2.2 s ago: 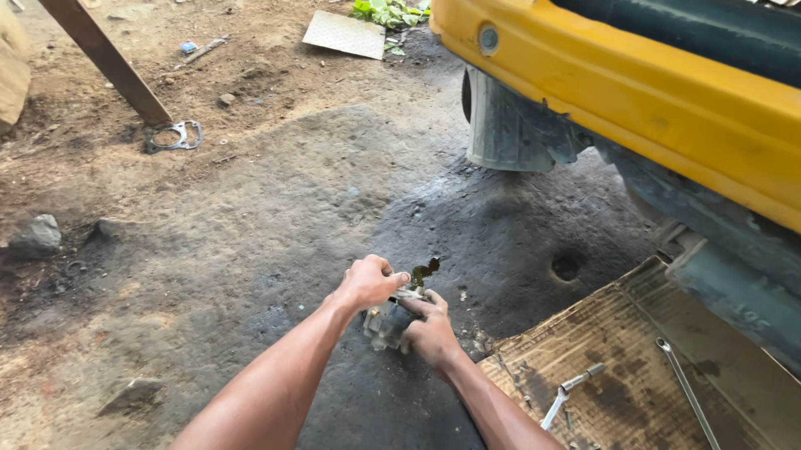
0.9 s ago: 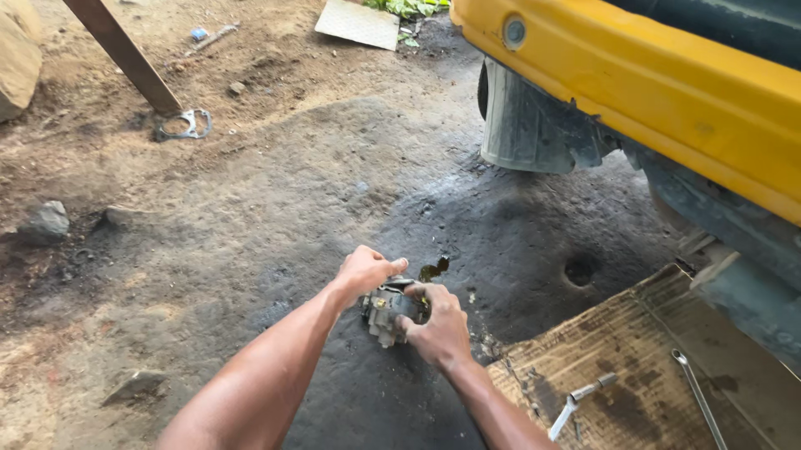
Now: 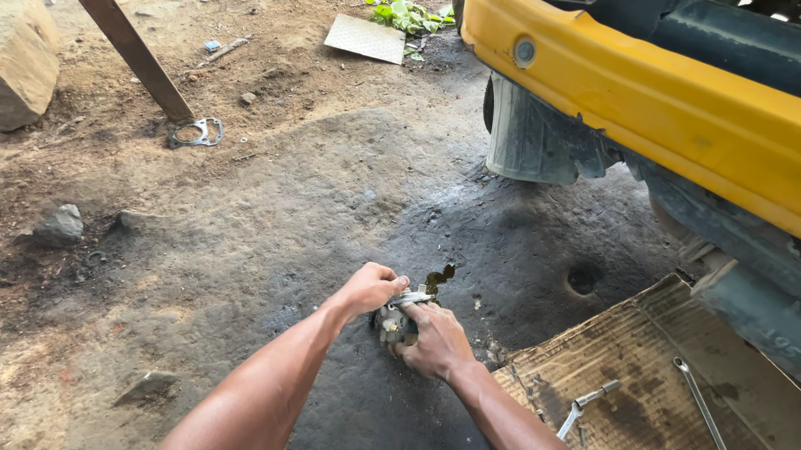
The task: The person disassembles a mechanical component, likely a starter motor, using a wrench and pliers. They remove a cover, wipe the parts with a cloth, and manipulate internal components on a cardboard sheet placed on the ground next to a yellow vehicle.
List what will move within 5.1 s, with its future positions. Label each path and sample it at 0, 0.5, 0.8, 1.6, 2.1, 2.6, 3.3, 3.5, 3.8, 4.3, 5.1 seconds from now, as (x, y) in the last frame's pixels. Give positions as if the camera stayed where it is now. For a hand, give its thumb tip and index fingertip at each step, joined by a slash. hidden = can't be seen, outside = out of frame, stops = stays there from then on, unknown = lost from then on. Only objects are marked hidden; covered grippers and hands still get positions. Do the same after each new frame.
cast metal housing: (394, 325) (397, 329) (396, 330) (412, 351) stops
round silver cover: (409, 297) (413, 298) (414, 292) (404, 269) (423, 281) (462, 293) (460, 287) (453, 271) (437, 267) (385, 265) (477, 358)
black round diaphragm plate: hidden hidden hidden (406, 293) (434, 307) (474, 331) (489, 336) (487, 330) (475, 322) (527, 348) (557, 333)
left hand: (407, 281)/(402, 293) (410, 278)/(400, 292) (408, 267)/(400, 284) (405, 243)/(396, 262) (420, 254)/(414, 280) (463, 266)/(460, 291) (447, 260)/(464, 268) (426, 254)/(447, 257) (413, 256)/(433, 241) (365, 244)/(393, 237) (494, 313)/(491, 328)
right hand: (394, 349)/(406, 305) (391, 351)/(395, 309) (401, 352)/(394, 319) (425, 342)/(420, 308) (445, 294)/(461, 292) (469, 310)/(467, 312) (481, 318)/(482, 327) (484, 311)/(479, 317) (475, 303)/(474, 306) (529, 341)/(525, 338) (578, 318)/(567, 321)

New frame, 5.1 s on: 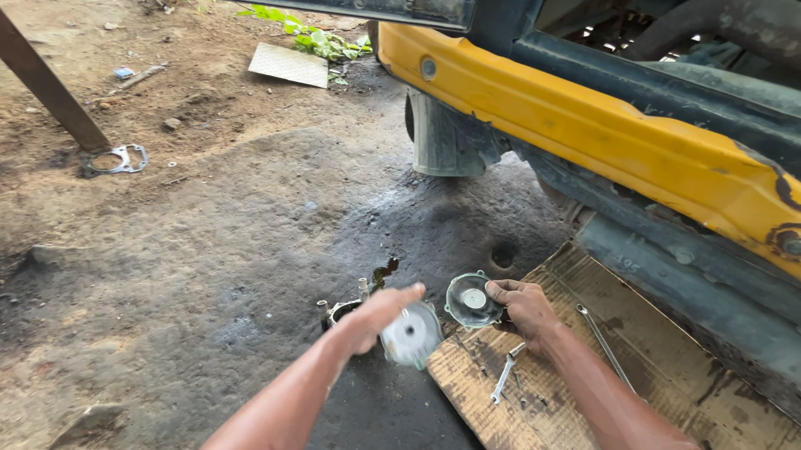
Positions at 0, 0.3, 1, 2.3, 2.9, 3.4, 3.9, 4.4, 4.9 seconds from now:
cast metal housing: (343, 315) (343, 315) (343, 315) (343, 315) (373, 339) (374, 347) (361, 290) (387, 225) (398, 221)
round silver cover: (411, 333) (417, 347) (392, 301) (442, 348) (439, 339) stops
black round diaphragm plate: (473, 299) (472, 298) (464, 316) stops
left hand: (419, 288)/(421, 306) (437, 306)/(426, 318) (386, 257)/(392, 276) (362, 304)/(331, 311) (359, 347)/(349, 324) (358, 358)/(361, 325) (347, 310)/(352, 266) (355, 243)/(373, 194) (359, 237)/(388, 195)
right hand: (487, 284)/(481, 289) (493, 285)/(484, 288) (497, 305)/(485, 298) (466, 336)/(469, 334) (460, 334)/(465, 331) (471, 342)/(475, 344) (480, 353)/(483, 352) (483, 338)/(486, 335) (480, 329)/(485, 325)

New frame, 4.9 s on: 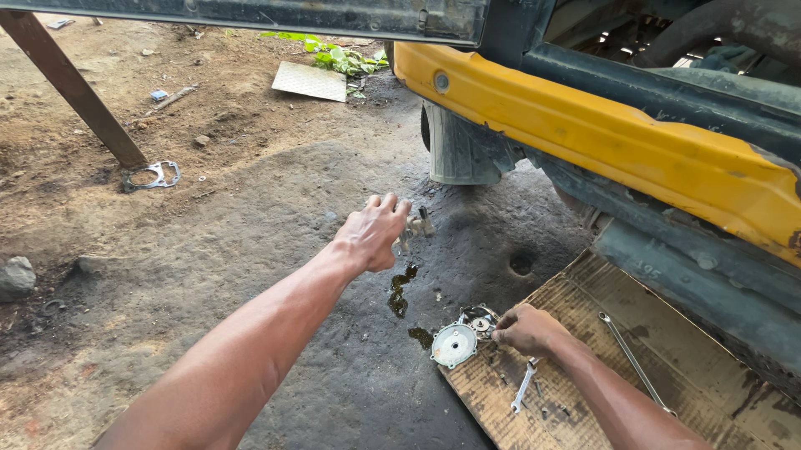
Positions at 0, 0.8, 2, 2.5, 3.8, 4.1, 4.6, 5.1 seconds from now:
cast metal housing: (409, 228) (408, 225) (402, 304) (419, 383) (443, 362) stops
grey cloth rag: hidden hidden hidden hidden outside outside (638, 373) (606, 351)
left hand: (372, 243)/(400, 202) (372, 245)/(398, 201) (384, 342)/(429, 331) (411, 389)/(439, 363) (480, 331)/(461, 308) (545, 330)/(542, 311) (652, 324)/(647, 345) (590, 302)/(600, 329)
right hand: (493, 335)/(499, 331) (498, 335)/(501, 332) (523, 356)/(529, 354) (531, 366)/(539, 358) (603, 423)/(610, 409) outside (635, 360)/(619, 359) (623, 396)/(638, 360)

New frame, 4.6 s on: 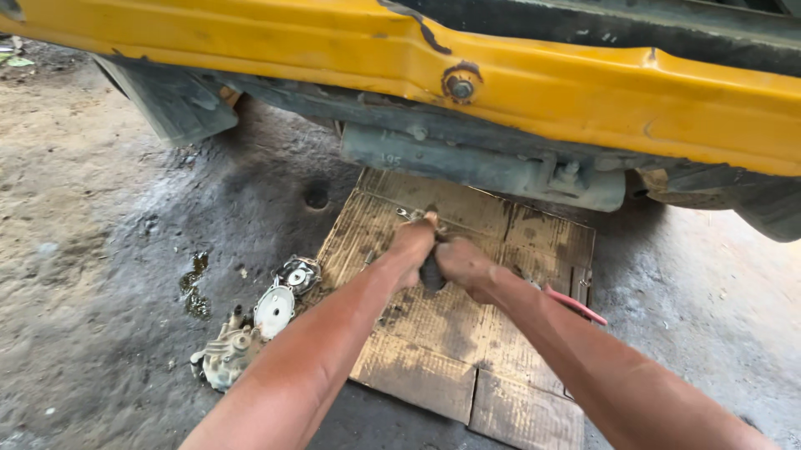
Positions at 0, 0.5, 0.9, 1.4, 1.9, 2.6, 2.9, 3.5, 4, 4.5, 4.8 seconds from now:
cast metal housing: (229, 356) (229, 356) (229, 356) (229, 356) (229, 356) (229, 356) (229, 356) (229, 356) (224, 369) (190, 373) (180, 379)
grey cloth rag: (432, 262) (398, 258) (361, 254) (401, 258) (402, 236) (253, 275) (18, 352) outside stops
red-handled pliers: (561, 299) (561, 299) (561, 299) (561, 299) (559, 315) (406, 276) (379, 322) (301, 328) stops
small open-end wrench: (365, 316) (365, 316) (365, 316) (365, 316) (365, 316) (365, 316) (365, 316) (368, 332) (309, 322) (272, 348) (245, 354)
left hand: (435, 214)/(441, 232) (382, 217)/(400, 237) (341, 229)/(347, 239) (410, 244)/(415, 250) (413, 240)/(396, 233) (285, 198)/(277, 228) (115, 285)/(111, 294) (98, 394)/(75, 363) (261, 391)/(241, 327) (232, 379)/(197, 357) (226, 381)/(194, 359)
right hand: (432, 251)/(422, 256) (427, 288)/(432, 250) (399, 294)/(377, 284) (409, 266)/(415, 259) (516, 288)/(530, 289) (429, 294)/(438, 286) (389, 289)/(388, 269) (344, 313)/(359, 285) (322, 322)/(308, 321) (280, 349)/(281, 363) (254, 358)/(252, 370)

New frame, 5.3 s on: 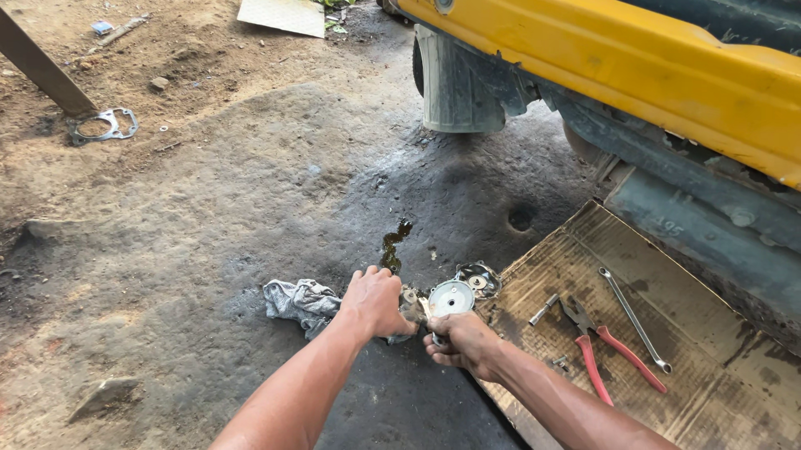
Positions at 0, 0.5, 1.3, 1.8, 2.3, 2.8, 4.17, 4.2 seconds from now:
small open-end wrench: (429, 319) (418, 318) (414, 319) (423, 307) (438, 296) (448, 281) (413, 315) (413, 315)
right hand: (434, 321)/(428, 331) (422, 317)/(408, 326) (413, 309)/(408, 320) (419, 315)/(414, 312) (454, 301)/(438, 296) (449, 293)/(458, 303) (412, 306)/(408, 317) (412, 307)/(408, 318)

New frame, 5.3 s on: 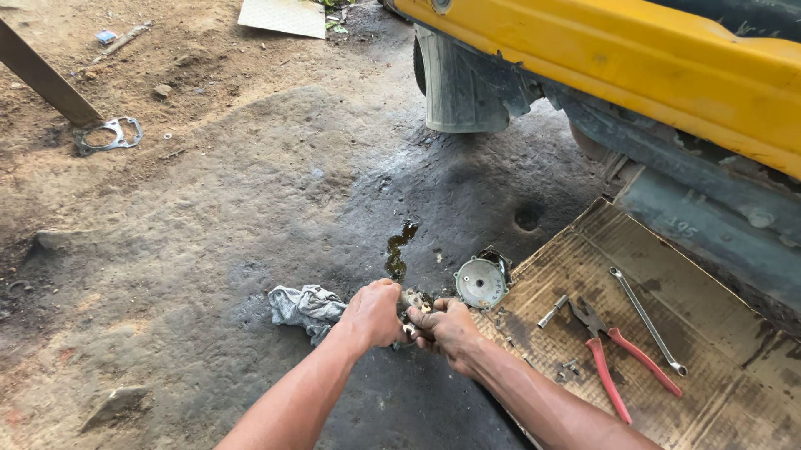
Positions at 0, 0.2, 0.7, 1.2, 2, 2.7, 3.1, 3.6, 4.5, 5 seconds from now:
small open-end wrench: (416, 320) (414, 320) (413, 319) (425, 329) (438, 319) (441, 272) (439, 327) (425, 325) (432, 298) (432, 276)
right hand: (411, 308)/(427, 306) (410, 308)/(430, 305) (409, 305)/(426, 308) (418, 323)/(431, 303) (434, 316)/(428, 305) (437, 281)/(436, 279) (432, 308)/(426, 313) (424, 306)/(422, 317) (447, 302)/(437, 293) (437, 286)/(439, 290)

